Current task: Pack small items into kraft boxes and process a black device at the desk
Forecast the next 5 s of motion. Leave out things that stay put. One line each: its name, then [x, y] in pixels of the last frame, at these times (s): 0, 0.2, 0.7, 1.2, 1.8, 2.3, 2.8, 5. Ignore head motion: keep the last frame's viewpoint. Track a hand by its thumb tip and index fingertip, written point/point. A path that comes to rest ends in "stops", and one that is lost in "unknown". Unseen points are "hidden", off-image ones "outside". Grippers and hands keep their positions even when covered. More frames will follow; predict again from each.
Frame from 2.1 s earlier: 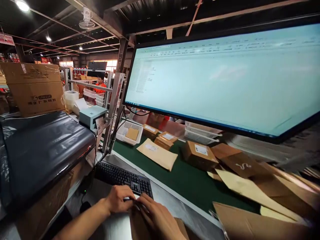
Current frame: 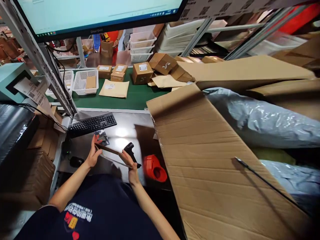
small kraft box: [113, 155] [113, 163] [111, 168] [114, 167] [113, 170] [110, 173] [110, 173] [112, 168]
orange tape dispenser: [154, 169] [154, 169] [154, 169] [154, 169] [153, 168] [112, 166] [112, 170] hidden
left hand: [102, 151]/[97, 137] [103, 159]/[106, 146] [107, 166]/[106, 152] [107, 167]/[108, 161] [108, 163]/[110, 158] [110, 164]/[112, 159] [109, 160]/[107, 165] [107, 171]/[113, 158]
right hand: [133, 161]/[121, 151] [126, 162]/[121, 154] [119, 170]/[120, 157] [122, 170]/[121, 166] [144, 167]/[149, 170] [113, 174]/[113, 173] [116, 180]/[117, 183] unknown

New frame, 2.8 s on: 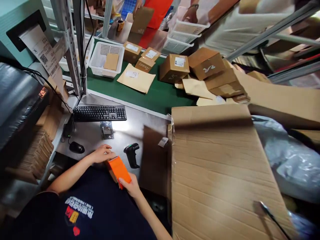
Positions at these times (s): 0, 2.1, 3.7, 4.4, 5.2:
small kraft box: [112, 168] [114, 163] [125, 161] [102, 154] [104, 155]
black device in anti-static bag: [106, 130] [106, 130] [106, 130] [116, 131] [107, 150]
orange tape dispenser: [119, 171] hidden [155, 175] [150, 173] [150, 173]
left hand: [114, 155]/[110, 159] [109, 165]/[116, 153] [117, 169]/[123, 165] [90, 160]/[92, 144] [97, 156]/[100, 143]

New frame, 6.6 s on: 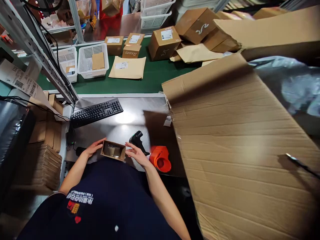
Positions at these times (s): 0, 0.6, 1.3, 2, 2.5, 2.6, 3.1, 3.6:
small kraft box: [114, 151] [113, 154] [112, 153] [120, 160] [116, 161] stops
orange tape dispenser: [160, 159] [160, 159] [160, 159] [136, 161] [121, 165] [121, 166] [123, 167] [122, 164]
left hand: [105, 145]/[108, 140] [99, 153]/[106, 148] [106, 149]/[105, 149] [119, 152]/[120, 147] [118, 147]/[115, 151] [120, 151]/[115, 153] [113, 142]/[111, 143] [114, 145]/[115, 143]
right hand: [125, 150]/[123, 143] [127, 159]/[119, 152] [136, 158]/[138, 153] [135, 167]/[134, 168] [121, 172]/[125, 177] [121, 172]/[125, 176] [122, 170]/[127, 177] [120, 166]/[123, 172]

